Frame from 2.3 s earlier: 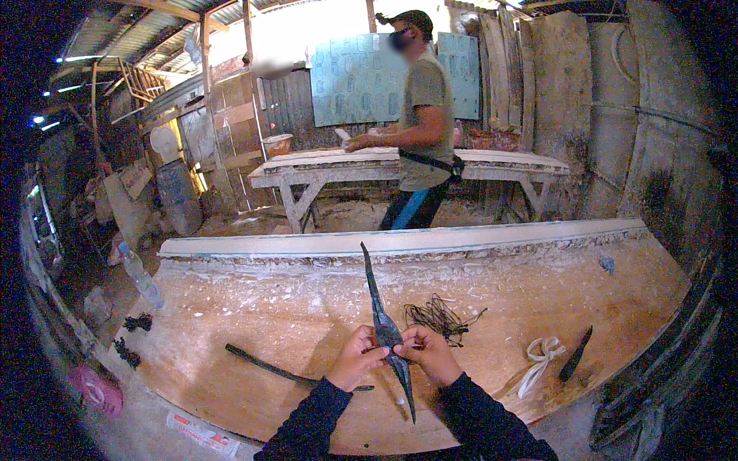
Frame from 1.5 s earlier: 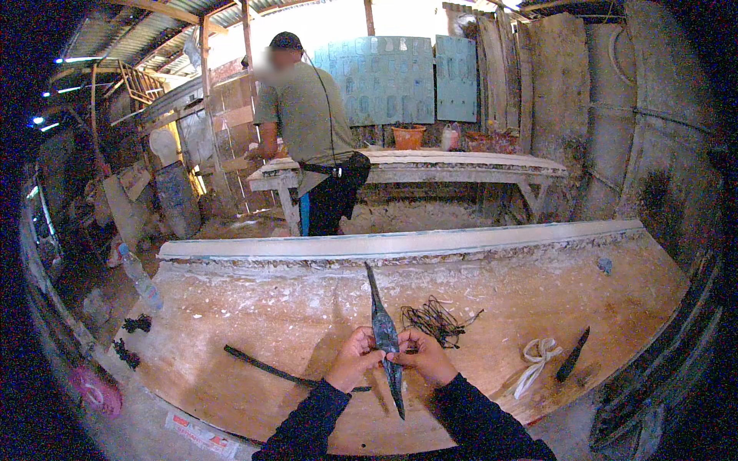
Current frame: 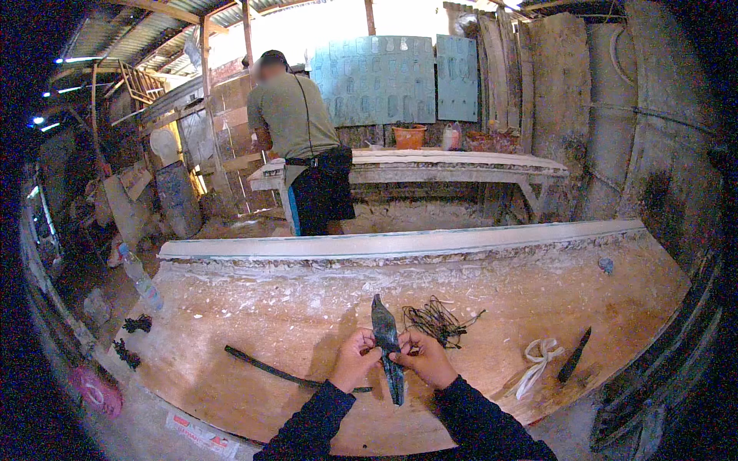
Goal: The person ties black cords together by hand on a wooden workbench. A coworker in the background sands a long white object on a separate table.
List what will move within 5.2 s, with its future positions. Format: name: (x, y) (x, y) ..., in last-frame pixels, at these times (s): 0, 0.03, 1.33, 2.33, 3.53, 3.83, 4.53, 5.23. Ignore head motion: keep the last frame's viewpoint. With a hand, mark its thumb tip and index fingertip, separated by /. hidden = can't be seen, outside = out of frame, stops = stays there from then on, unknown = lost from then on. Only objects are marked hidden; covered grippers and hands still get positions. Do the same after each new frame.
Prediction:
black plastic strip: (387, 345) (387, 345) (388, 339) (389, 367) (389, 375) (389, 375) (389, 375) (383, 373)
left hand: (380, 347)/(378, 339) (380, 348)/(378, 340) (380, 347)/(379, 334) (392, 357)/(390, 348) (386, 340)/(388, 344) (380, 340)/(380, 344) (388, 342)/(386, 346) (379, 336)/(377, 341)
right hand: (392, 356)/(397, 347) (392, 357)/(398, 348) (395, 356)/(398, 339) (395, 347)/(398, 348) (394, 348)/(400, 351) (396, 347)/(403, 350) (402, 339)/(413, 342) (393, 352)/(399, 348)

